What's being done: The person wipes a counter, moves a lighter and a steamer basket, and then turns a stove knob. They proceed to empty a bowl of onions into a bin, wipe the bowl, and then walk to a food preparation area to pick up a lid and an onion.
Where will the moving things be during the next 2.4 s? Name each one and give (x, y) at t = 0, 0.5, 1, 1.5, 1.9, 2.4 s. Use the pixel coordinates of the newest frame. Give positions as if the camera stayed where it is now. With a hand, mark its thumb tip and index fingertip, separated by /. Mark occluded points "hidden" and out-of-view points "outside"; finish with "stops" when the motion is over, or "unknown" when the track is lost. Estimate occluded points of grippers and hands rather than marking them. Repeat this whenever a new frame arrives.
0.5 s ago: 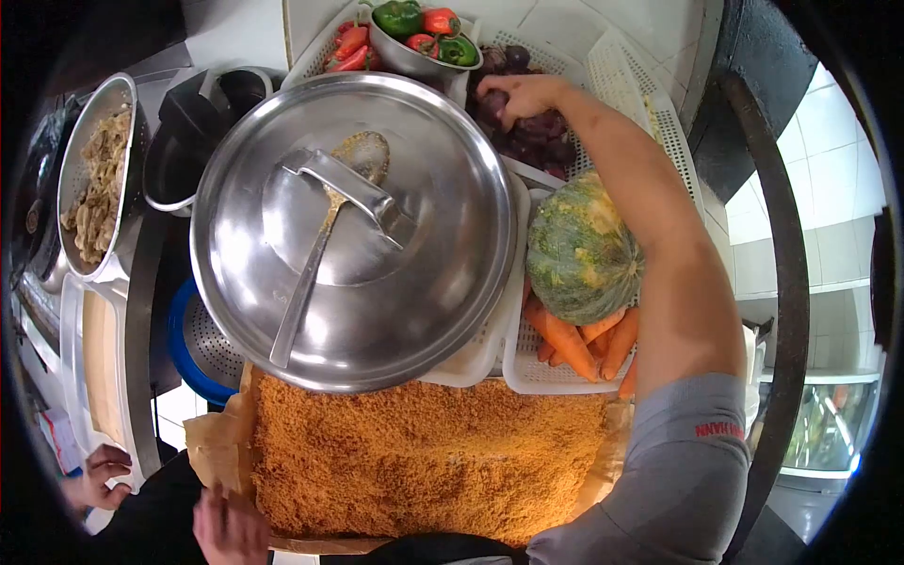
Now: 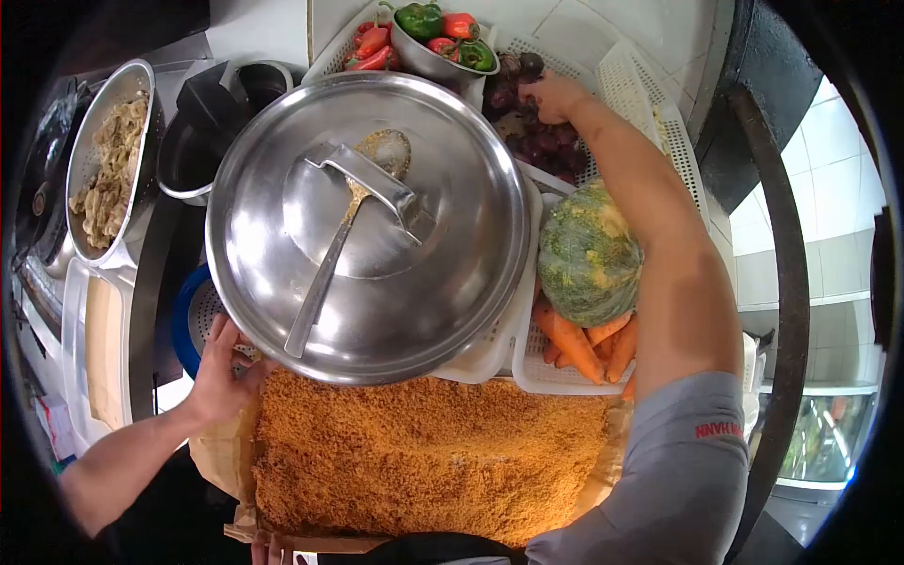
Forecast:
handful of red onions: (528, 102) (526, 94) (520, 97) (511, 77) (605, 209) outside
left hand: (266, 370)/(263, 322) (267, 373)/(279, 360) (289, 404)/(286, 371) (285, 545)/(288, 535) (299, 560)/(279, 543) (268, 530)/(267, 519)
right hand: (548, 106)/(523, 95) (532, 116)/(521, 113) (526, 121)/(527, 109) (519, 102)/(507, 74) (647, 163)/(564, 134) outside

